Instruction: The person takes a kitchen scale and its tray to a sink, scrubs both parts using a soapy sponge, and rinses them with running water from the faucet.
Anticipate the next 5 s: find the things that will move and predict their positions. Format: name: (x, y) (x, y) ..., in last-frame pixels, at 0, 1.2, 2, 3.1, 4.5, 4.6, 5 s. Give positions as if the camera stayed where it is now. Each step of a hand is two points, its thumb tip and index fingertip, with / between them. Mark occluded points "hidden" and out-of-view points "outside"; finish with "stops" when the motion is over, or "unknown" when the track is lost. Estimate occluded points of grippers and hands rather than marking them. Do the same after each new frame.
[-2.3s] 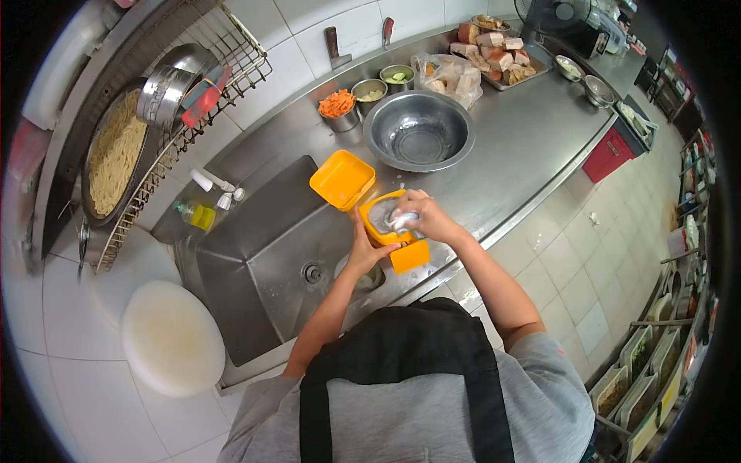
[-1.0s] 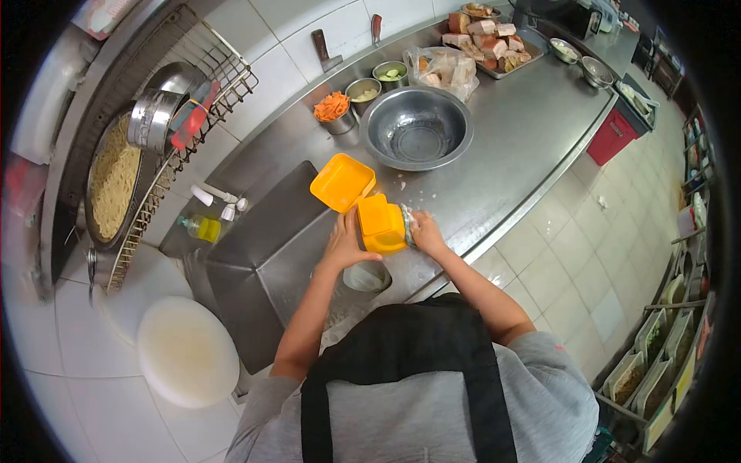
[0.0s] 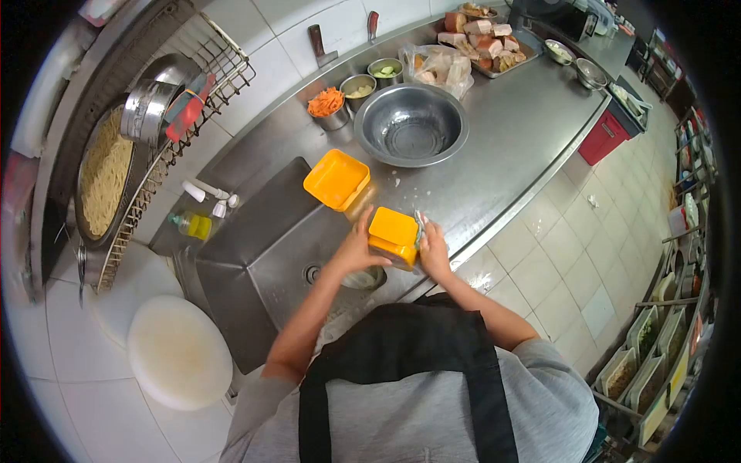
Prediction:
orange kitchen scale: (394, 238) (380, 244) (289, 237) (262, 210) (266, 225) (268, 226) (281, 241)
grey soapy sponge cloth: (420, 226) (455, 226) stops
left hand: (391, 265)/(371, 207) (386, 263)/(357, 231) (205, 211)/(210, 210) (234, 212)/(251, 211) (241, 238)/(260, 221) (241, 239)/(259, 222) (263, 248)/(275, 237)
right hand: (423, 236)/(423, 211) (400, 239)/(402, 215) (299, 237)/(295, 238) (265, 209)/(272, 208) (272, 203)/(274, 210) (270, 201)/(270, 209) (281, 202)/(279, 211)

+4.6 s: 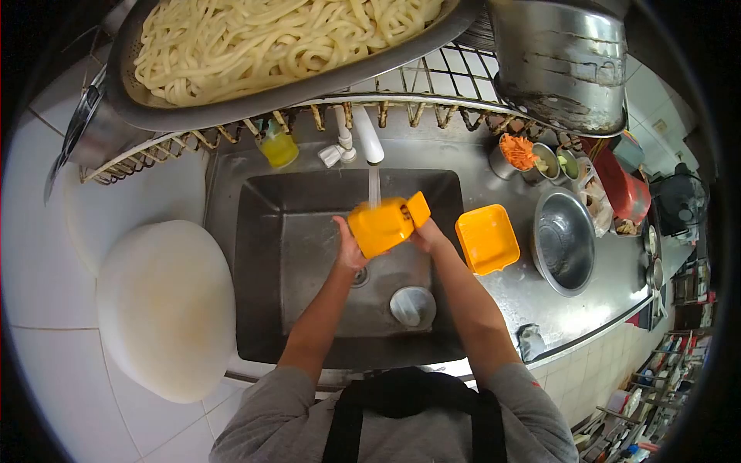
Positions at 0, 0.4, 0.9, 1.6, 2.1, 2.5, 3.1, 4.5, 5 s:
orange kitchen scale: (384, 226) (388, 253) (374, 237) (383, 225) (440, 252) (526, 316) (575, 310) stops
orange square scale tray: (487, 240) (487, 240) (487, 240) (487, 240) (487, 240) (490, 234) (371, 220) (374, 221) (380, 203)
left hand: (341, 216)/(374, 210) (361, 244)/(379, 239) (351, 231)/(360, 219) (355, 216)/(375, 210) (416, 232)/(425, 242) (471, 236)/(464, 225) (351, 231)/(348, 224) (357, 196)/(353, 199) (344, 189)/(354, 190)
right hand: (408, 202)/(395, 205) (421, 215)/(406, 217) (363, 207)/(356, 207) (406, 254)/(417, 223) (442, 277)/(480, 235) (520, 329)/(560, 324) (562, 310)/(592, 326) (390, 193)/(392, 184) (521, 350)/(529, 333)

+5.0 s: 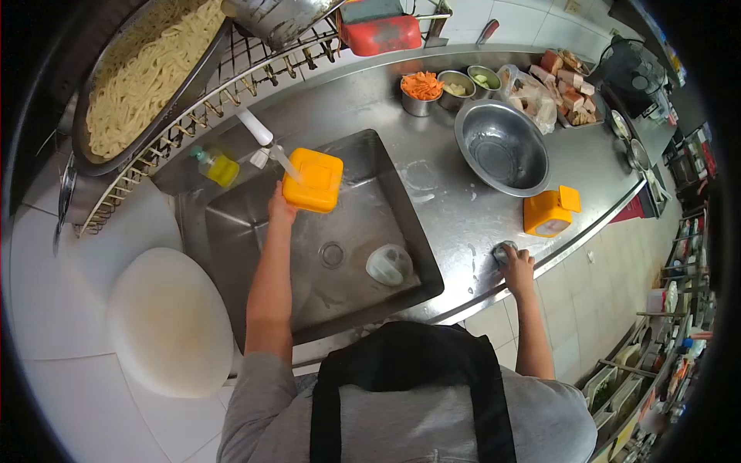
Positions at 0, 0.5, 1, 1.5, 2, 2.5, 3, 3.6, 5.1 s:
orange square scale tray: (313, 181) (306, 192) (305, 190) (307, 169) (301, 209) (282, 236) (315, 230) (275, 231) (300, 220)
grey soapy sponge cloth: (505, 255) (388, 268) stops
white scrub brush with green bristles: (387, 266) (387, 266) (387, 266) (387, 266) (387, 266) (383, 272) (287, 218) (315, 249) (306, 230)
left hand: (278, 180)/(289, 178) (273, 196)/(285, 188) (269, 202)/(282, 192) (303, 190)/(271, 190) (273, 216)/(276, 210) (244, 247)/(252, 240) (262, 233)/(282, 226) (228, 249)/(241, 235) (253, 234)/(265, 220)
right hand: (504, 269)/(505, 249) (384, 264)/(377, 246) (314, 180)/(313, 187) (313, 180)/(323, 168) (334, 230)/(333, 240) (373, 275)/(382, 265) (285, 230)/(303, 213) (316, 265)/(329, 242) (308, 246)/(322, 223)

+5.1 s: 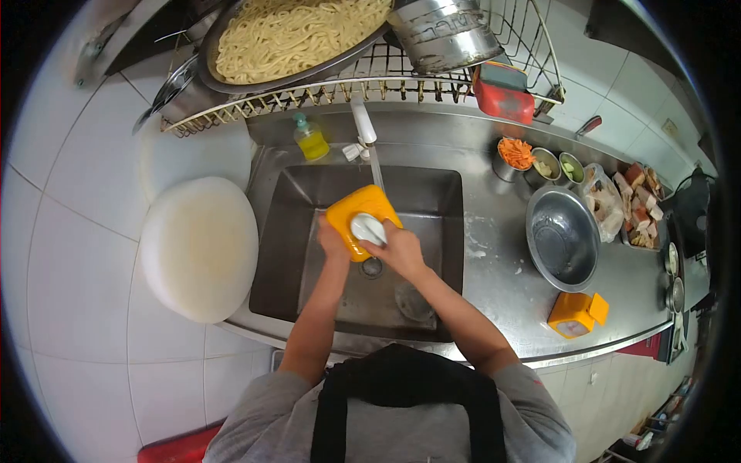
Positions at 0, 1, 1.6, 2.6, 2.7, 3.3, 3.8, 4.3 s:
orange square scale tray: (364, 221) (374, 214) (366, 181) (378, 209) (379, 213) (378, 213) (382, 217) (381, 202)
white scrub brush with green bristles: (369, 230) (410, 179) (401, 254) (397, 178) (411, 189) (401, 186) (386, 184) (399, 161)
left hand: (319, 212)/(334, 205) (332, 197)/(350, 194) (329, 160)/(345, 162) (368, 210)/(371, 203) (366, 215)/(370, 207) (354, 193)/(359, 191) (354, 191)/(359, 184) (351, 177)/(357, 179)
right hand: (363, 244)/(384, 231) (398, 185)/(419, 189) (396, 267)/(409, 260) (388, 186)/(409, 180) (400, 183)/(417, 183) (400, 203)/(404, 189) (384, 199)/(390, 186) (393, 173)/(399, 163)

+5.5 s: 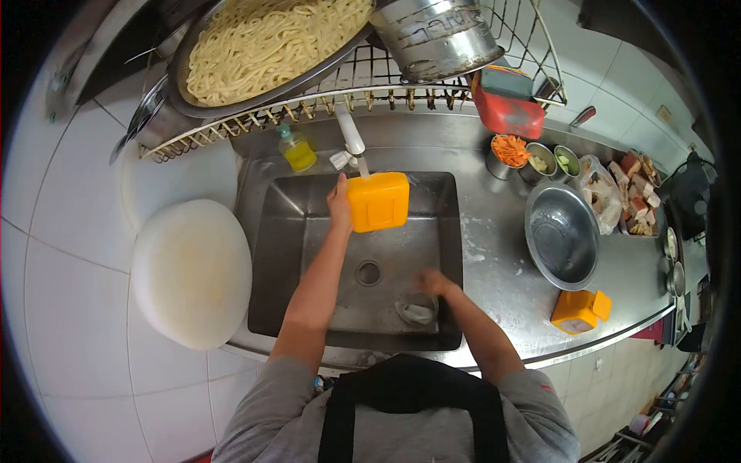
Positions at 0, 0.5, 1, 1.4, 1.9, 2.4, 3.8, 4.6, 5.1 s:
orange square scale tray: (377, 201) (372, 197) (377, 193) (371, 197) (368, 208) (379, 213) (373, 216) (376, 201) (380, 219)
left hand: (341, 175)/(353, 182) (334, 176)/(351, 174) (334, 190)/(350, 179) (329, 193)/(346, 191) (348, 216)/(335, 197) (370, 222)/(361, 214) (358, 219)/(346, 203) (374, 171)/(368, 165) (382, 184)/(382, 180)
right hand: (411, 286)/(416, 283) (363, 160)/(357, 160) (360, 188)/(362, 164) (384, 190)/(380, 182) (398, 239)/(384, 232) (383, 228)/(404, 209) (392, 228)/(389, 227) (364, 170)/(364, 159) (406, 222)/(403, 212)

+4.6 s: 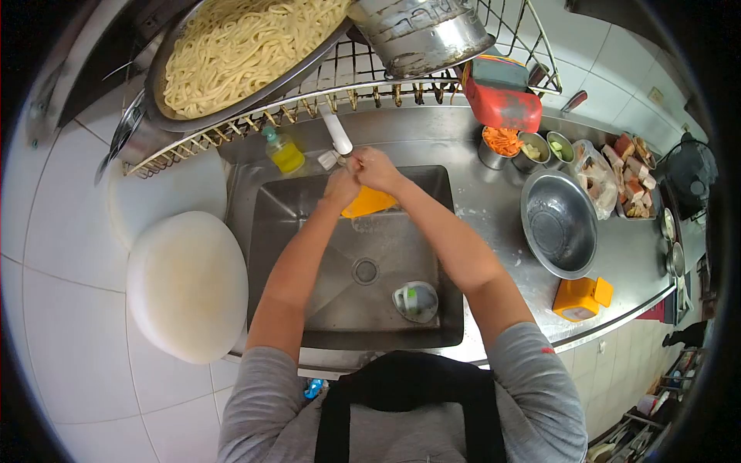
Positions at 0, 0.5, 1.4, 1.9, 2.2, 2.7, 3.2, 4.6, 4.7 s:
orange square scale tray: (368, 200) (373, 218) (375, 200) (377, 199) (376, 198) (346, 208) (372, 207) (384, 288) (402, 300)
left hand: (363, 170)/(357, 164) (373, 182)/(373, 178) (345, 181)/(343, 189) (355, 202)/(349, 182) (355, 203)/(347, 181) (331, 221)/(331, 216) (355, 215)/(353, 208) (327, 164)/(319, 152) (327, 168)/(315, 157)
right hand: (354, 170)/(352, 158) (400, 219)/(397, 209) (391, 210)/(386, 211) (372, 214)/(372, 214) (373, 217)/(376, 216) (378, 204)/(385, 207) (348, 168)/(340, 167) (414, 274)/(401, 275) (428, 289)/(419, 289)

